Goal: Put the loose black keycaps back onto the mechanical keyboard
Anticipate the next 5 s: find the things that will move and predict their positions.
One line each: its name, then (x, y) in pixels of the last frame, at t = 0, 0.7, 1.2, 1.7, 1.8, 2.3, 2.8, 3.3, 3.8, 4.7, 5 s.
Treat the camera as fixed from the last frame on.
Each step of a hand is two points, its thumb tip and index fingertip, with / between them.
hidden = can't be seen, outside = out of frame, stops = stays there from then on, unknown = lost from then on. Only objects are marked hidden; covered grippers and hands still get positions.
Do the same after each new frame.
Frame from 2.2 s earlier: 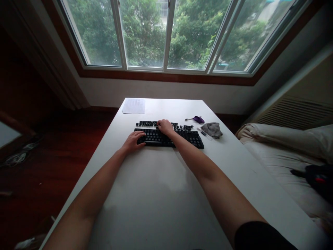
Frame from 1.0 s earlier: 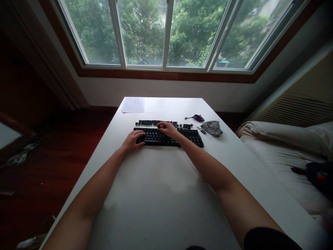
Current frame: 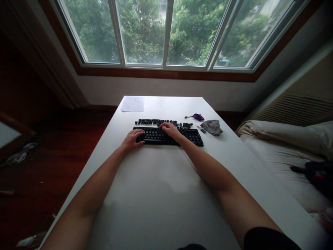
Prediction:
right hand: (163, 129)/(160, 128) (160, 133)/(158, 132) (159, 133)/(157, 132) (159, 133)/(158, 132) (159, 133)/(158, 132) (160, 134)/(159, 133) (156, 138)/(158, 131) (157, 139)/(159, 130) (159, 138)/(160, 133) (163, 126)/(162, 126) (160, 126)/(159, 123)

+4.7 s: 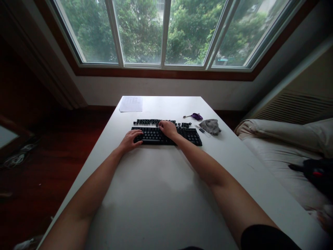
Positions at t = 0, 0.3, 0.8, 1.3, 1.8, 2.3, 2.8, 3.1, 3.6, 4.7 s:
small black keycap: (157, 125) (157, 125) (156, 124) (159, 128) (158, 132) (159, 132) (159, 132) (159, 132) (159, 132) hidden
right hand: (160, 126)/(159, 126) (157, 126)/(157, 123) (157, 126)/(156, 125) (159, 128)/(159, 127) (160, 134)/(160, 133) (159, 134)/(160, 133) (160, 133)/(160, 133) (161, 133)/(160, 133) (160, 134)/(159, 133) (153, 125)/(159, 126)

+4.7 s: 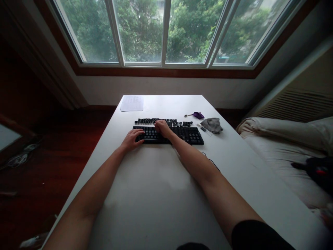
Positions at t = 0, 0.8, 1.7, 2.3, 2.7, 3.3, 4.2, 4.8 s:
small black keycap: hidden (162, 123) (163, 123) (164, 130) (163, 130) (163, 130) hidden hidden
left hand: (143, 140)/(145, 133) (143, 140)/(145, 133) (143, 140)/(145, 133) (143, 140)/(145, 133) (143, 141)/(145, 133) (143, 140)/(145, 133) (144, 140)/(146, 133) (154, 134)/(156, 132)
right hand: (155, 124)/(161, 125) (163, 123)/(162, 121) (164, 125)/(164, 123) (165, 133)/(166, 132) (166, 133)/(164, 131) (166, 133)/(164, 132) (156, 129)/(162, 131) (172, 147)/(171, 147)

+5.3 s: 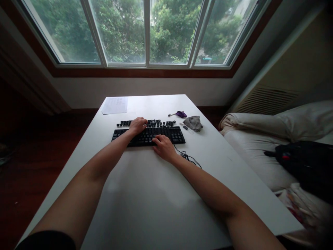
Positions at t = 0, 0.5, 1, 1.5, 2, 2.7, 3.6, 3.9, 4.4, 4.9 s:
small black keycap: hidden (148, 125) (148, 125) (149, 129) (151, 132) (152, 133) hidden hidden hidden hidden
left hand: (146, 126)/(147, 124) (148, 126)/(149, 125) (148, 126)/(149, 125) (149, 129)/(150, 128) (150, 132)/(152, 132) (151, 133)/(151, 133) (156, 128)/(153, 130) (160, 125)/(155, 129) (154, 139)/(153, 133) (153, 147)/(153, 136)
right hand: (154, 147)/(152, 141) (154, 147)/(152, 141) (154, 147)/(152, 141) (156, 142)/(155, 140) (157, 141)/(156, 140) (157, 141)/(156, 141) (157, 141)/(156, 141) (157, 141)/(155, 141) (161, 133)/(159, 134) (179, 120)/(177, 120)

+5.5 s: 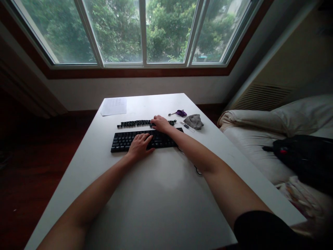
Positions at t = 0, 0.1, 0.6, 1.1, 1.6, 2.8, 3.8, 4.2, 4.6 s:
small black keycap: (151, 125) (151, 124) (151, 124) (153, 132) (152, 133) hidden hidden hidden hidden
small black keycap: hidden hidden hidden hidden hidden (157, 125) (155, 125) (156, 131) (157, 134)
right hand: (153, 127)/(151, 124) (152, 127)/(150, 125) (151, 124)/(150, 122) (155, 133)/(154, 133) (154, 134)/(153, 134) (155, 118)/(157, 121) (156, 127)/(155, 125) (158, 133)/(156, 132) (158, 136)/(158, 135)

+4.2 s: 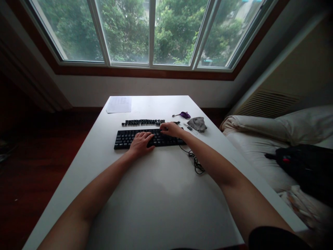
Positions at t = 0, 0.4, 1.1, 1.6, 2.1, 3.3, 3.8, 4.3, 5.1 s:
small black keycap: hidden hidden hidden hidden (167, 126) (164, 125) (163, 125) (166, 131) (166, 133)
left hand: (154, 146)/(155, 135) (154, 146)/(155, 136) (154, 146)/(155, 135) (154, 146)/(155, 135) (154, 146)/(155, 135) (156, 148)/(161, 138) stops
right hand: (163, 132)/(161, 131) (163, 135)/(162, 134) (158, 123)/(164, 129) (157, 124)/(161, 130) (166, 135)/(163, 135) (163, 126)/(163, 124) (162, 125)/(163, 124) (168, 133)/(166, 132) (167, 135)/(166, 134)

